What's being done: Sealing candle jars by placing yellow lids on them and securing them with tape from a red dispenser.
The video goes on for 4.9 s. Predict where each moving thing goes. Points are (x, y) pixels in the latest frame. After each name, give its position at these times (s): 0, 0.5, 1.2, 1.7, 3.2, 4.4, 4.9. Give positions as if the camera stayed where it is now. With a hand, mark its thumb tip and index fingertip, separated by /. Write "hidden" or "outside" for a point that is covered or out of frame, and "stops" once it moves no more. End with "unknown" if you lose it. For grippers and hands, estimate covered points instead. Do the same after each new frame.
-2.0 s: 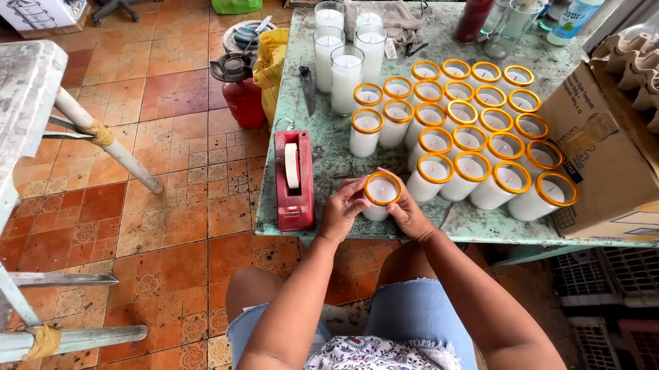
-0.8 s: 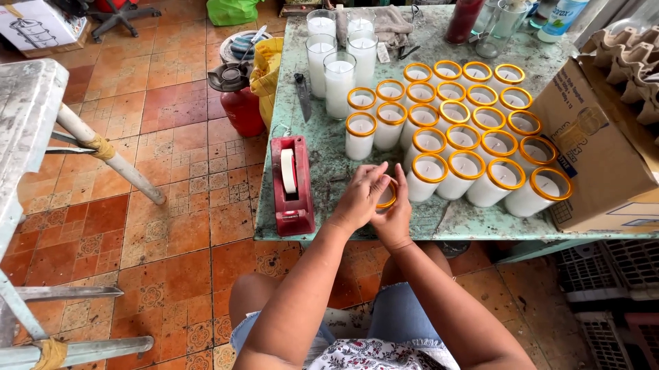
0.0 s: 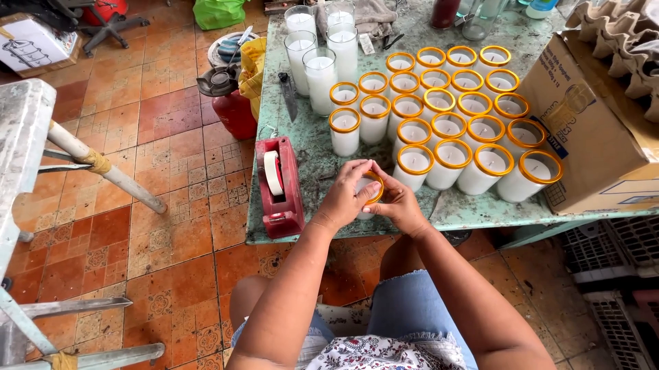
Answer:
left hand: (380, 186)/(371, 161) (377, 186)/(375, 164) (369, 217)/(349, 166) (352, 204)/(340, 172) (381, 210)/(337, 174) (366, 204)/(332, 164) (385, 199)/(356, 156)
right hand: (361, 212)/(373, 161) (375, 205)/(376, 171) (373, 204)/(376, 173) (370, 214)/(381, 166) (354, 221)/(377, 168) (349, 218)/(369, 174) (350, 211)/(375, 175)

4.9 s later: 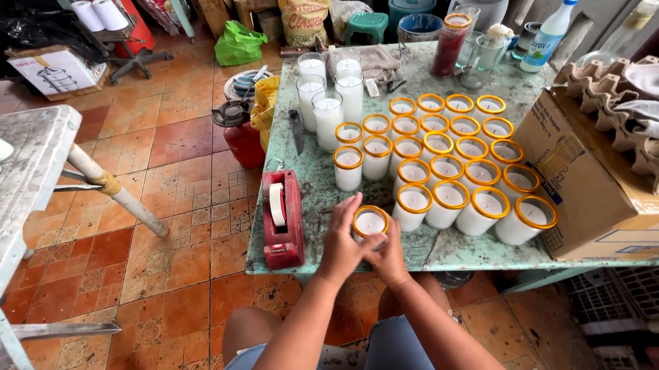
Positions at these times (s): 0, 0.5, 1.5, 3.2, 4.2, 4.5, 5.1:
white candle jar with yellow lid: (370, 225) (370, 222) (372, 229) (376, 110) stops
white candle jar with yellow lid: (403, 108) (403, 108) (403, 108) (403, 108) (412, 63) (372, 163) (361, 222)
left hand: (386, 236)/(359, 193) (391, 237)/(355, 185) (367, 235)/(395, 205) (398, 98)/(395, 84) (420, 72)/(428, 6) (383, 161)/(400, 91) (371, 243)/(376, 176)
right hand: (352, 246)/(377, 211) (354, 247)/(379, 205) (354, 252)/(392, 203) unknown

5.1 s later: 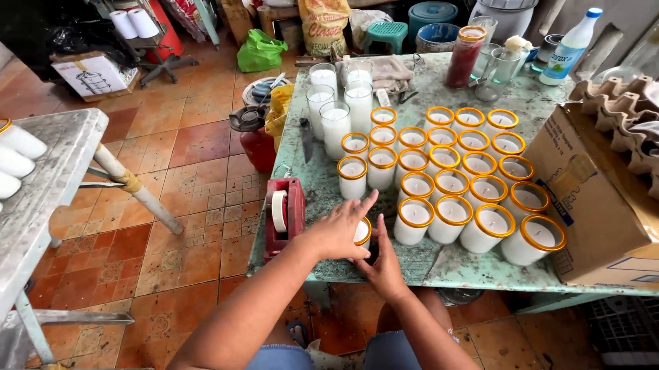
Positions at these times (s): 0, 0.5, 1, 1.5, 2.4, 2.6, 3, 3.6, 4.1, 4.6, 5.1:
left hand: (366, 256)/(374, 189) (247, 240)/(248, 236) (276, 235)/(276, 239) (275, 266)/(276, 272) (321, 270)/(316, 269) (340, 257)/(330, 259) (348, 252)/(338, 252) (351, 250)/(338, 249) (356, 247)/(340, 247) (347, 245)/(335, 247) (347, 240)/(332, 243)
right hand: (348, 260)/(382, 215) (316, 294)/(320, 270) (288, 259)/(297, 230) (289, 259)/(298, 231) (345, 266)/(337, 214) (355, 262)/(331, 226) (357, 267)/(332, 225) (354, 264)/(334, 225) (350, 265)/(335, 226) stops

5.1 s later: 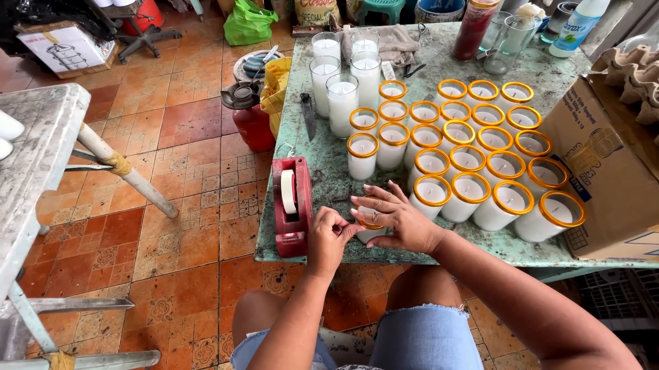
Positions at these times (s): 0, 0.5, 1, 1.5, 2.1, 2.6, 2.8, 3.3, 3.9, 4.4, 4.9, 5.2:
left hand: (363, 224)/(346, 226) (387, 227)/(351, 184) (390, 236)/(339, 187) (385, 239)/(342, 189) (373, 237)/(338, 185) (384, 238)/(344, 180) (388, 232)/(348, 184) (392, 233)/(352, 184) (402, 245)/(348, 190) (388, 244)/(347, 189) (389, 234)/(350, 189) (385, 237)/(346, 187)
right hand: (364, 248)/(350, 214) (364, 239)/(352, 215) (364, 245)/(393, 188) (368, 241)/(395, 185) (366, 241)/(387, 184) (366, 243)/(381, 185) (363, 239)/(384, 186) (358, 234)/(386, 195) (369, 227)/(383, 205) (354, 236)/(385, 203) stops

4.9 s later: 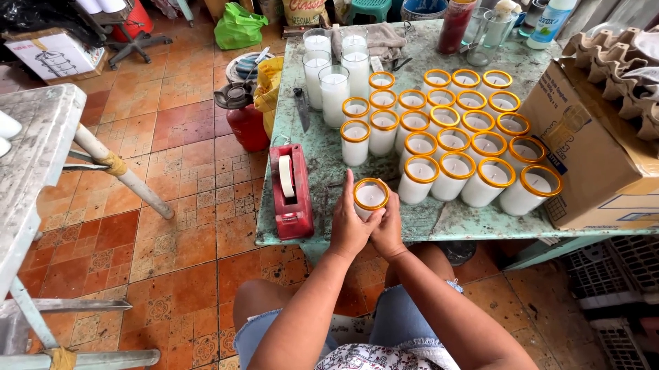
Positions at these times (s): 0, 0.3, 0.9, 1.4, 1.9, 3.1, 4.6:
left hand: (384, 211)/(346, 170) (380, 214)/(342, 168) (367, 217)/(346, 170) (375, 206)/(361, 181) (371, 202)/(361, 178) (367, 213)/(359, 188) (379, 223)/(334, 186)
right hand: (354, 215)/(378, 184) (353, 218)/(377, 182) (361, 230)/(372, 183) (384, 205)/(377, 185) (400, 191)/(381, 180) (370, 218)/(384, 181) (360, 222)/(401, 185)

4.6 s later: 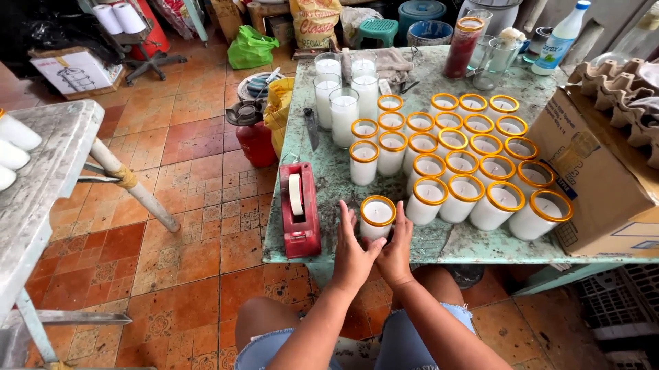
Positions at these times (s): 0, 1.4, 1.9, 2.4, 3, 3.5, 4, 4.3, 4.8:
left hand: (382, 241)/(338, 203) (297, 247)/(300, 256) (324, 260)/(326, 267) (371, 241)/(359, 238) (368, 230)/(356, 230) (371, 228)/(357, 230) (363, 229)/(353, 226) (360, 221)/(354, 221) (361, 221)/(341, 197)
right hand: (363, 240)/(404, 203) (314, 243)/(314, 232) (339, 261)/(334, 237) (373, 240)/(359, 211) (366, 242)/(358, 211) stops

